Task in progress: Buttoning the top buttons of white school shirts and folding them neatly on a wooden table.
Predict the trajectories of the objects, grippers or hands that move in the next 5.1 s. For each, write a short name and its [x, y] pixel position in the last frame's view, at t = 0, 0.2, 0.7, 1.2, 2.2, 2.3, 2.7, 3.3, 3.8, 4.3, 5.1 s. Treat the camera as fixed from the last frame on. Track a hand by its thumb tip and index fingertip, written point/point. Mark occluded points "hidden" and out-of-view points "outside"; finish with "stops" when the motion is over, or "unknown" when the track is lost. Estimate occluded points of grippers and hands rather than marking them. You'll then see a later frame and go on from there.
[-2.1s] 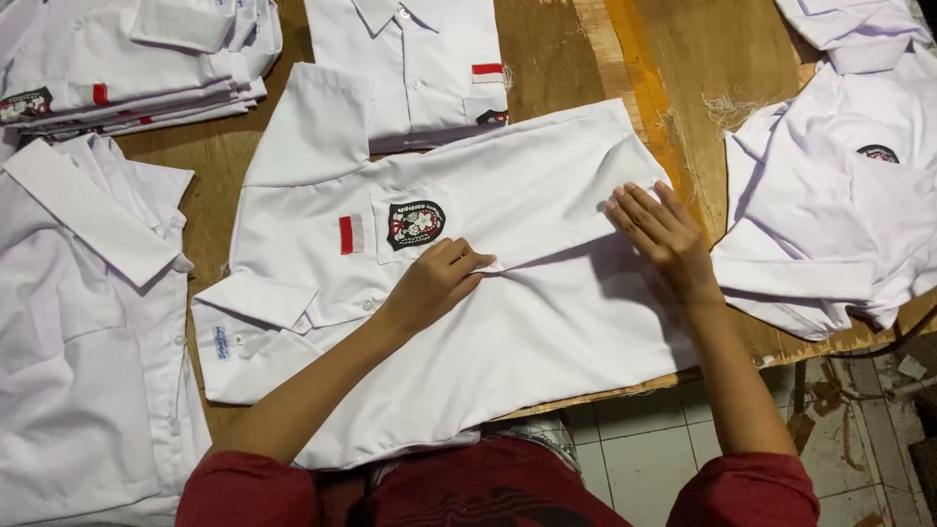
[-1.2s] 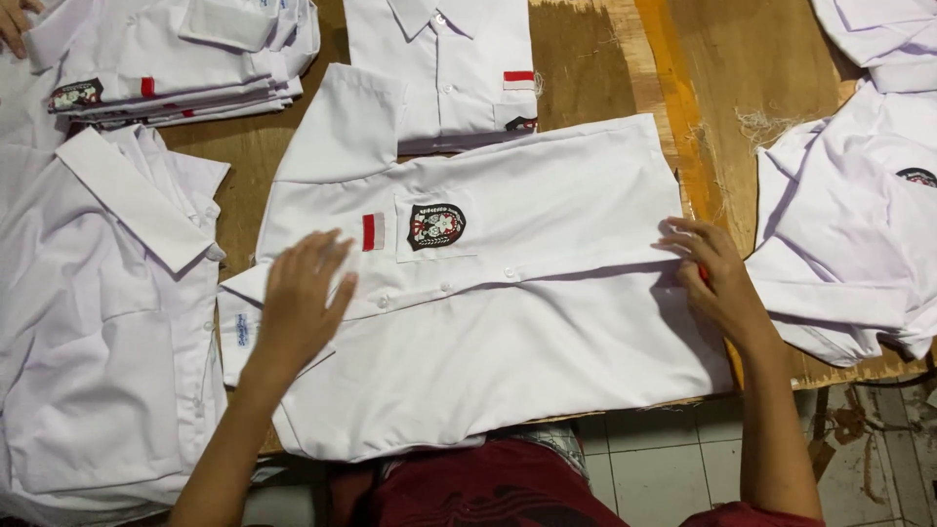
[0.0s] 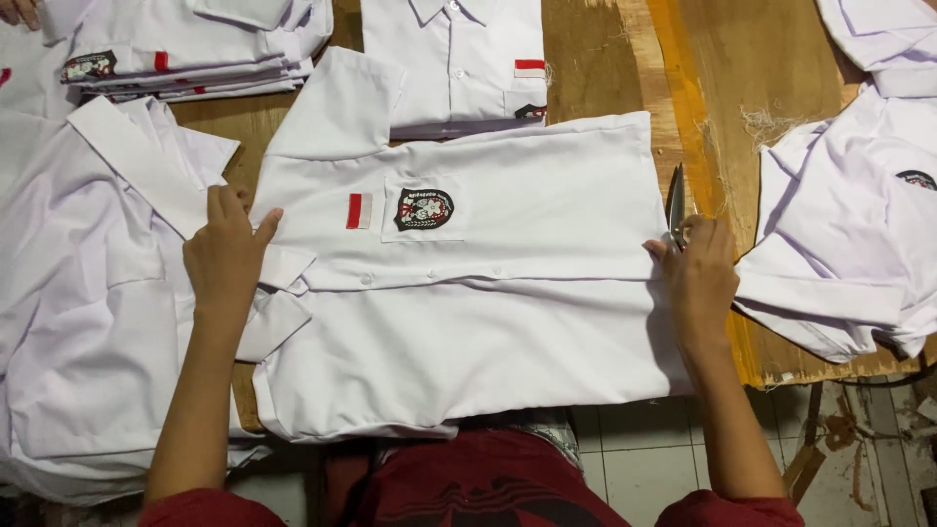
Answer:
left hand: [278, 209]/[239, 208] [361, 229]/[359, 209] [548, 270]/[551, 248] [560, 260]/[552, 256] [560, 263]/[556, 258] [561, 264]/[555, 260] [561, 264]/[550, 260] [568, 265]/[548, 259] [566, 256]/[548, 261] [562, 261]/[552, 253] [558, 257]/[552, 254]
right hand: [648, 237]/[688, 229] [591, 268]/[588, 248] [586, 241]/[585, 246] [581, 272]/[584, 263] [582, 265]/[578, 263] [579, 267]/[577, 264] [578, 280]/[580, 266] [570, 273]/[571, 255] [582, 270]/[564, 254] [576, 259]/[570, 254] [578, 260]/[576, 259]

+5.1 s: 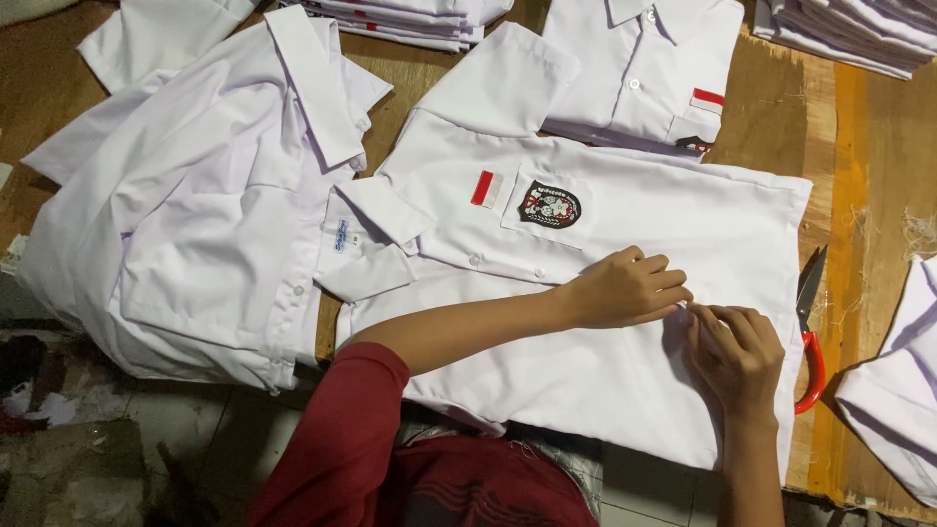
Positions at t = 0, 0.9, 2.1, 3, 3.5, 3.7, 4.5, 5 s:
white short-sleeved school shirt: [571, 287] [572, 292] [575, 300] [579, 290] [589, 272] [588, 270] [619, 304] [594, 282]
left hand: [680, 300]/[675, 296] [517, 258]/[532, 221] [356, 311]/[375, 307] [349, 320]/[364, 317] [343, 291]/[386, 240] [345, 280]/[389, 238] [366, 104]/[353, 146] [436, 93]/[385, 112]
right hand: [695, 310]/[696, 309] [713, 301]/[725, 268] [704, 358]/[700, 330] [711, 465]/[683, 402] [818, 363]/[859, 359] [817, 351]/[820, 355] outside/[917, 229] [850, 202]/[876, 194]

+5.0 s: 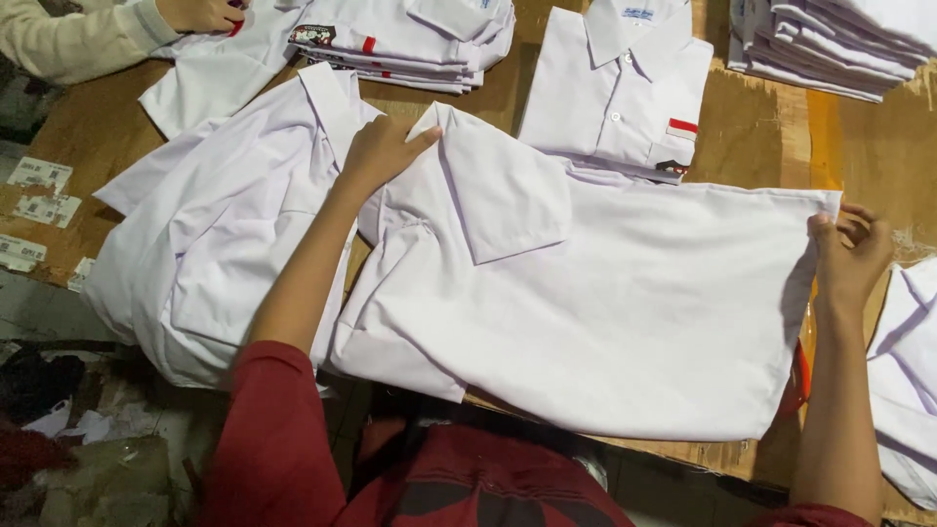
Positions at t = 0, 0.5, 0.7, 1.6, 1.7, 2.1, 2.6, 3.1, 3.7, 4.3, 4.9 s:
left hand: [439, 129]/[395, 146] [431, 232]/[426, 214] [431, 228]/[425, 222] [438, 144]/[431, 128] [437, 135]/[429, 134] [440, 139]/[437, 131] [469, 179]/[468, 158] [379, 298]/[363, 285] [362, 315]/[348, 317] [345, 324]/[360, 308] [372, 261]/[362, 280]
right hand: [822, 215]/[845, 208] [682, 253]/[693, 227] [624, 290]/[640, 258] [686, 222]/[703, 194] [689, 211]/[711, 198] [730, 214]/[726, 195] [596, 266]/[602, 232] [534, 356]/[531, 345] [526, 404]/[522, 370] [597, 424]/[567, 376] [770, 404]/[767, 424]

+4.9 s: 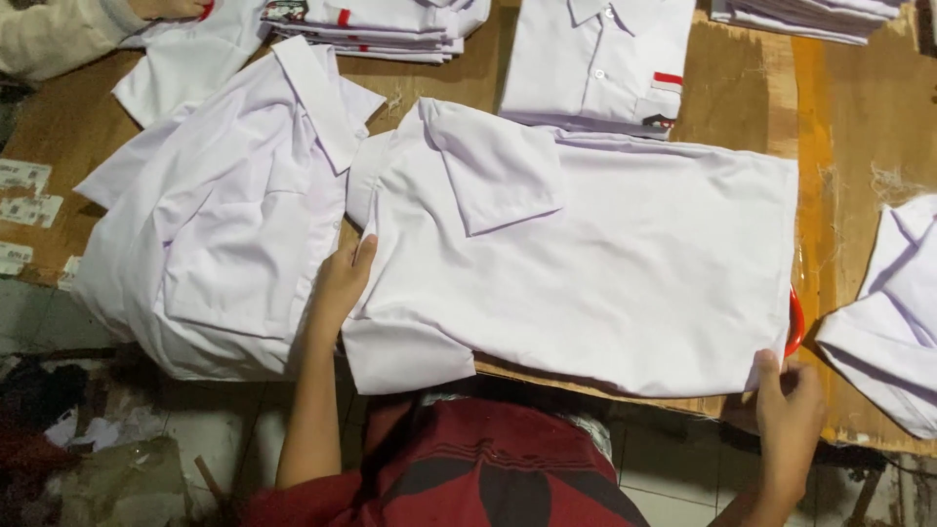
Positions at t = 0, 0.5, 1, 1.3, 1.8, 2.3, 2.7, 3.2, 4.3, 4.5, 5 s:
left hand: [369, 238]/[361, 259] [367, 235]/[370, 241] [367, 232]/[375, 229] [377, 251]/[359, 244] [432, 192]/[444, 184] [432, 111]/[421, 104] [424, 90]/[410, 87] [439, 148]/[443, 148] [429, 145]/[447, 140] stops
right hand: [774, 353]/[772, 374] [820, 346]/[825, 356] [800, 365]/[820, 361] [791, 366]/[830, 354] [717, 264]/[713, 252] [728, 170]/[734, 148] [770, 158]/[769, 137] [617, 195]/[611, 186] [435, 200]/[436, 199] [439, 213]/[436, 204] [477, 292]/[489, 295]

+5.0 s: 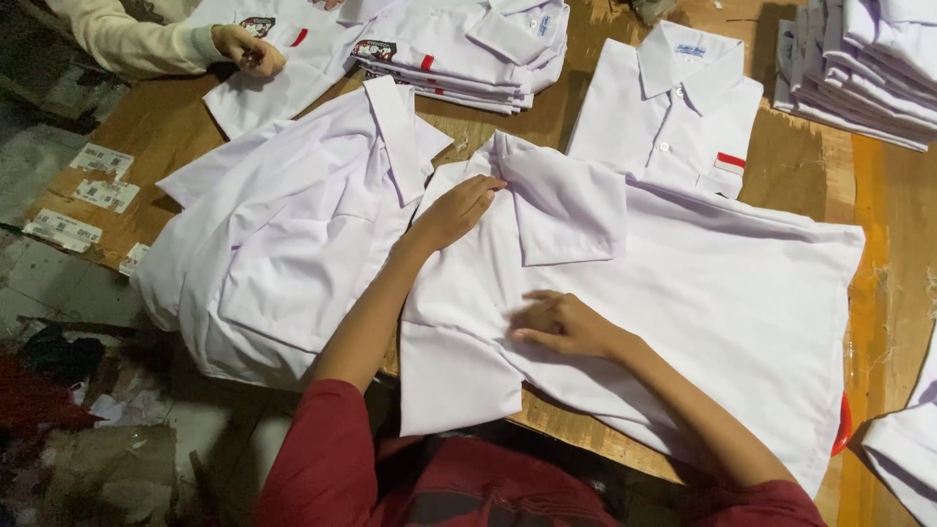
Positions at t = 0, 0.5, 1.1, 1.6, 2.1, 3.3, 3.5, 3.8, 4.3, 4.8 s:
white short-sleeved school shirt: [621, 310] [622, 310] [622, 309] [622, 307] [621, 303] [617, 292] stops
left hand: [491, 189]/[504, 187] [494, 188]/[506, 187] [494, 191]/[507, 190] [453, 298]/[467, 296] [399, 344]/[440, 300] [435, 228]/[408, 249] [436, 219]/[420, 250] [428, 262]/[421, 269] [435, 240]/[427, 239] [436, 241]/[425, 238]
right hand: [516, 335]/[527, 339] [524, 335]/[507, 314] [514, 344]/[523, 347] [594, 424]/[577, 384] [741, 486]/[739, 435] [861, 427]/[846, 424] [850, 416]/[835, 391] [833, 418]/[828, 416] [820, 377]/[824, 386] [793, 364]/[823, 360]

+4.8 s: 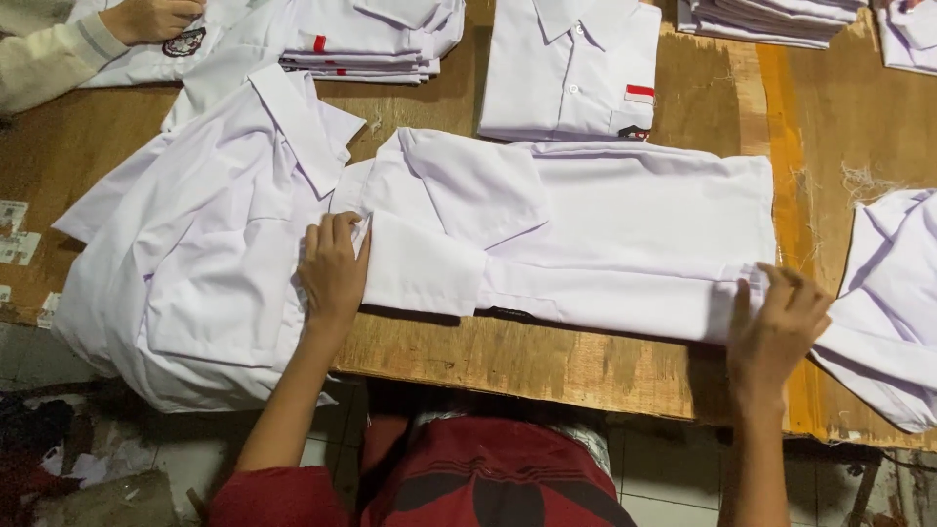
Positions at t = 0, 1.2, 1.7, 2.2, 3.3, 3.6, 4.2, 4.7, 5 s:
white short-sleeved school shirt: [559, 239] [562, 236] [559, 233] [549, 257] [555, 251] stops
left hand: [366, 228]/[354, 226] [392, 237]/[370, 190] [364, 216]/[360, 236] [342, 323]/[361, 306] [348, 257]/[351, 262] [360, 247]/[358, 260] [360, 252]/[340, 264] [354, 267]/[337, 264] [342, 270]/[351, 274]
right hand: [729, 277]/[754, 268] [734, 305]/[756, 283] [751, 340]/[770, 304] [765, 387]/[752, 382] [773, 335]/[762, 351] [771, 341]/[773, 339] [750, 320]/[768, 332] [752, 321]/[781, 321] [746, 311]/[773, 307]

